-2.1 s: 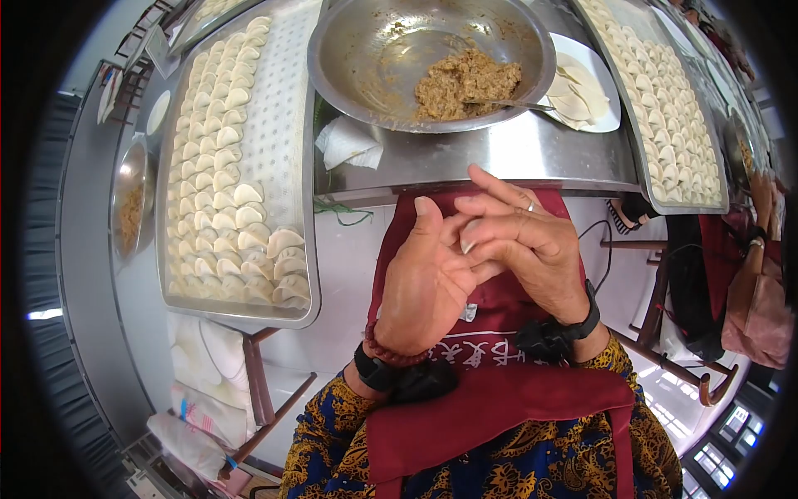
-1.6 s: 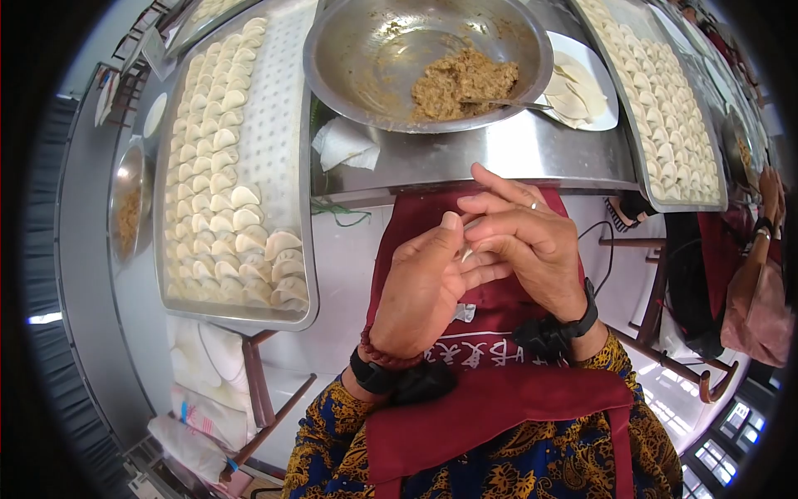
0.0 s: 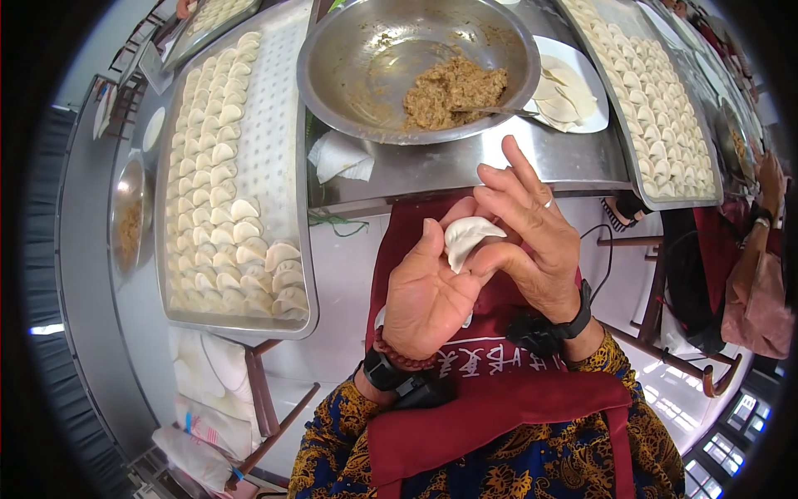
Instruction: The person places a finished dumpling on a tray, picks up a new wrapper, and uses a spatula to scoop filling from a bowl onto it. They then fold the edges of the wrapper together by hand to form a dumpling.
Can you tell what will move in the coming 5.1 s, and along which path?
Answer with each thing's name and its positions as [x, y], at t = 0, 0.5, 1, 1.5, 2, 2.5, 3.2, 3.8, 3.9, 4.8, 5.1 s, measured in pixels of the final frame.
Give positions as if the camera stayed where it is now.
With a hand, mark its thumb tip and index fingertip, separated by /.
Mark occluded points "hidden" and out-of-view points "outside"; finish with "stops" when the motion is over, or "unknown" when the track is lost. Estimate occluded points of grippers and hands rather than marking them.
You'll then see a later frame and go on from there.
crescent-shaped dumpling: [468, 237] [468, 240] [461, 245] [454, 259] [450, 271] [452, 257] [456, 237] [452, 225] [447, 224] [445, 230] [440, 239]
left hand: [425, 215]/[474, 197] [425, 220]/[476, 200] [418, 214]/[473, 204] [414, 213]/[474, 214] [415, 216]/[475, 215] [415, 218]/[478, 225] [394, 209]/[473, 206] [386, 209]/[456, 190] [384, 210]/[451, 187] [380, 215]/[440, 190] [381, 214]/[447, 194]
right hand: [469, 242]/[472, 200] [479, 238]/[474, 219] [471, 244]/[465, 234] [461, 260]/[457, 252] [460, 268]/[456, 256] [456, 273]/[450, 265] [461, 247]/[456, 221] [464, 237]/[473, 203] [468, 231]/[479, 203] [467, 230]/[470, 215] [457, 240]/[453, 226]

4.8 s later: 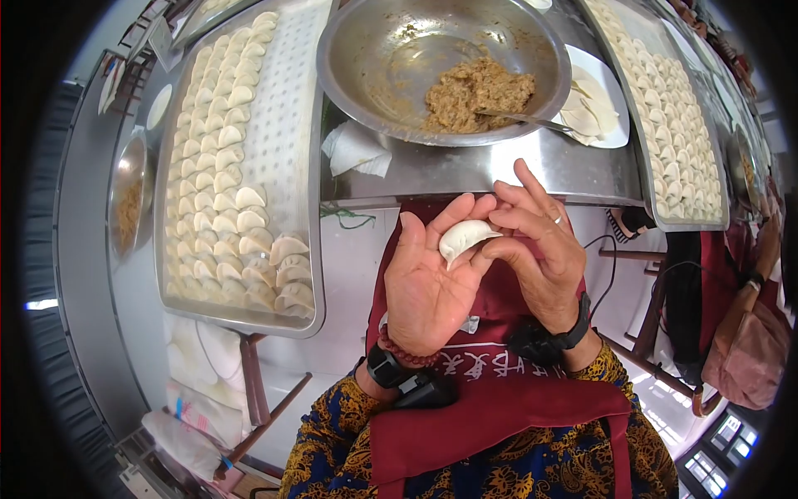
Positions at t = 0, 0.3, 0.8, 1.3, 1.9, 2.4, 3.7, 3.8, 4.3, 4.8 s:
crescent-shaped dumpling: [465, 238] [461, 246] [443, 248] [324, 220] [290, 221] [287, 219] hidden hidden hidden [287, 223]
round dumpling wrapper: hidden hidden hidden hidden hidden hidden hidden hidden [614, 79] [521, 205]
left hand: [399, 217]/[464, 197] [399, 216]/[468, 200] [374, 224]/[435, 205] [376, 238]/[405, 233] [400, 286]/[406, 247] [417, 272]/[425, 245] [464, 217]/[496, 216] [463, 218]/[494, 221] [465, 216]/[494, 218] [495, 214]/[528, 208]
right hand: [487, 240]/[493, 225] [476, 249]/[474, 234] [440, 255]/[432, 248] [307, 223]/[292, 212] [269, 219]/[266, 216] [279, 221]/[270, 212] [577, 84]/[581, 87] [578, 82]/[582, 88] [636, 83]/[623, 81] [566, 189]/[540, 185]

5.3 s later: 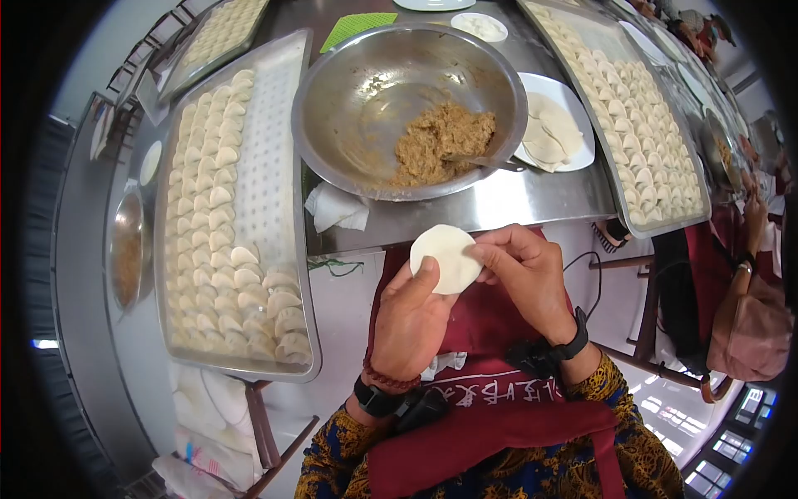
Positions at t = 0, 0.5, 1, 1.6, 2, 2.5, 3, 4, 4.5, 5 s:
round dumpling wrapper: [445, 258] [414, 252] [416, 248] [419, 238] [411, 234] [391, 243] [392, 258] [396, 264] [390, 257] [420, 267]
flat metal spatula: [486, 162] [482, 162] [510, 96] [511, 128] [484, 154] [457, 200] [426, 267] [426, 266] [476, 160] [486, 160]
left hand: [430, 258]/[449, 238] [399, 249]/[421, 229] [401, 243]/[422, 222] [402, 233]/[423, 212] [377, 222]/[413, 206] [336, 229]/[391, 204] [334, 246]/[390, 224] [345, 247]/[390, 236] [335, 249]/[384, 229] [364, 249]/[417, 233]
right hand: [478, 247]/[476, 240] [493, 181]/[498, 151] [527, 95]/[525, 86] [527, 112]/[520, 114] [508, 133]/[496, 138] [515, 188]/[495, 184] [471, 324]/[462, 306] [475, 312]/[472, 302] [512, 172]/[503, 157] [507, 237]/[510, 210]

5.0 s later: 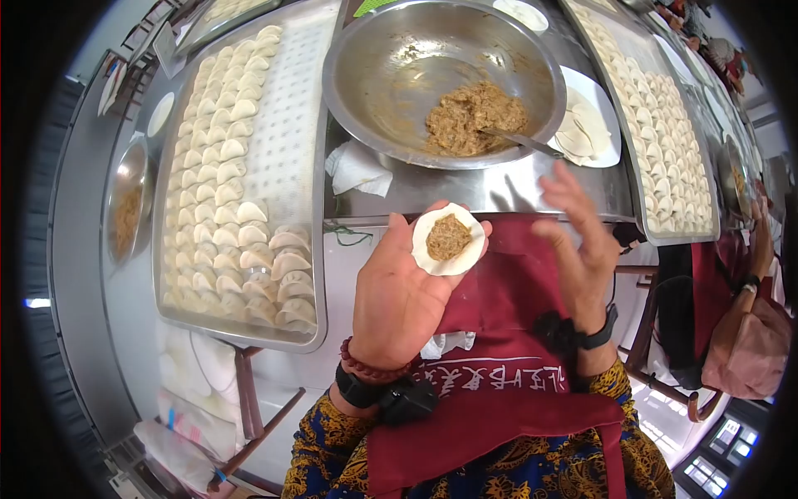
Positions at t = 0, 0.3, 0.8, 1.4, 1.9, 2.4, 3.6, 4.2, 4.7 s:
round dumpling wrapper: [448, 240] [466, 252] [482, 261] [475, 256] [471, 256] [474, 257] [489, 270] [495, 285] [482, 289]
left hand: [391, 214]/[448, 205] [409, 224]/[466, 214] [493, 277]/[494, 230] [477, 266]/[485, 229] [457, 271]/[463, 224] [469, 269]/[468, 216] [485, 278]/[489, 231] [501, 289]/[502, 244] [445, 254]/[490, 249]
right hand: [537, 221]/[544, 194] [490, 278]/[490, 249] [503, 265]/[499, 257] [486, 258]/[479, 233] [498, 255]/[473, 229] [502, 242]/[490, 231] [504, 269]/[495, 255] [504, 285]/[493, 273] [496, 286]/[494, 274]

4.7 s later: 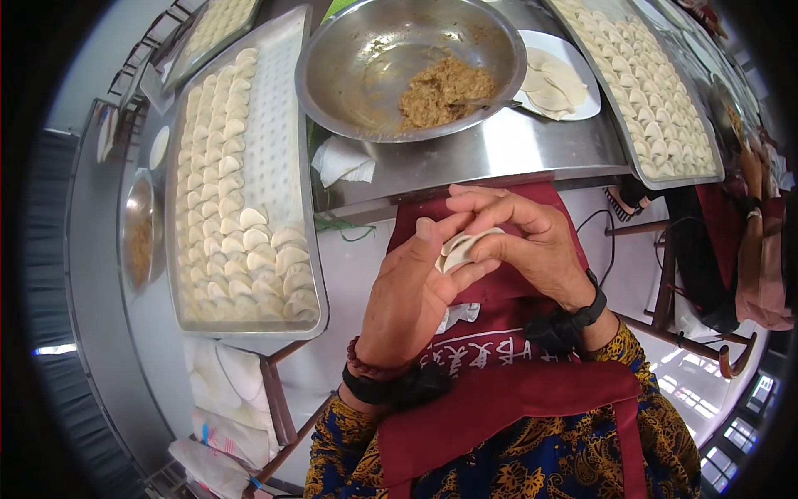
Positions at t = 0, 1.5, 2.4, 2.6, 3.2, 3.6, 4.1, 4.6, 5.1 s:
round dumpling wrapper: [463, 248] [455, 246] [463, 235] [458, 239] [472, 236] [469, 248] [478, 259] [469, 248] [468, 242]
left hand: [413, 215]/[468, 210] [430, 212]/[474, 211] [424, 213]/[475, 209] [427, 212]/[475, 208] [451, 223]/[480, 220] [417, 206]/[481, 209] [415, 207]/[484, 207] [412, 208]/[486, 206] [412, 210]/[474, 205]
right hand: [478, 245]/[473, 232] [470, 240]/[464, 226] [472, 234]/[463, 217] [468, 237]/[458, 229] [469, 241]/[461, 214] [475, 241]/[463, 233] [468, 249]/[453, 242] [470, 249]/[456, 243] [468, 249]/[461, 237]

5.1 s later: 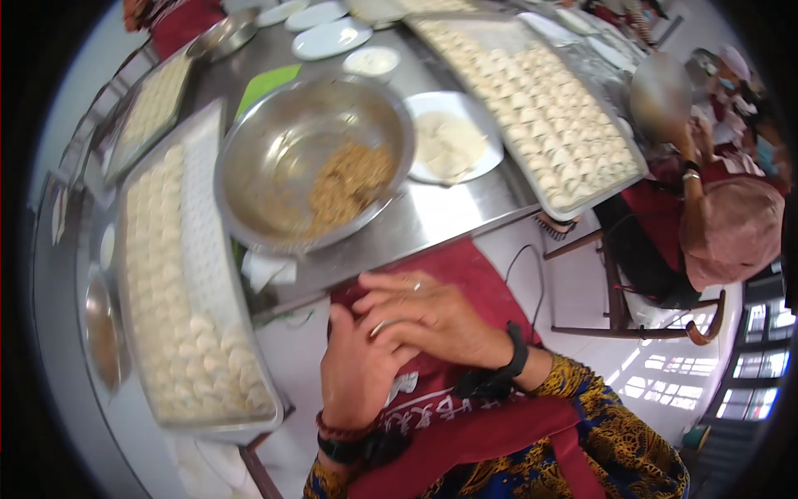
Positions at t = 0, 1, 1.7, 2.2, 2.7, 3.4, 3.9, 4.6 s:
round dumpling wrapper: [383, 328] hidden hidden hidden hidden hidden [394, 317] [400, 318]
left hand: [329, 309]/[384, 292] [346, 291]/[397, 278] [348, 293]/[397, 282] [351, 295]/[399, 285] [348, 295]/[399, 287] [343, 292]/[397, 280] [337, 294]/[392, 283] [345, 294]/[395, 283]
right hand: [383, 336]/[375, 326] [394, 314]/[386, 318] [395, 321]/[391, 317] [394, 329]/[389, 319] [394, 330]/[391, 324] [401, 314]/[394, 317] [404, 304]/[396, 309] [404, 308]/[394, 306]

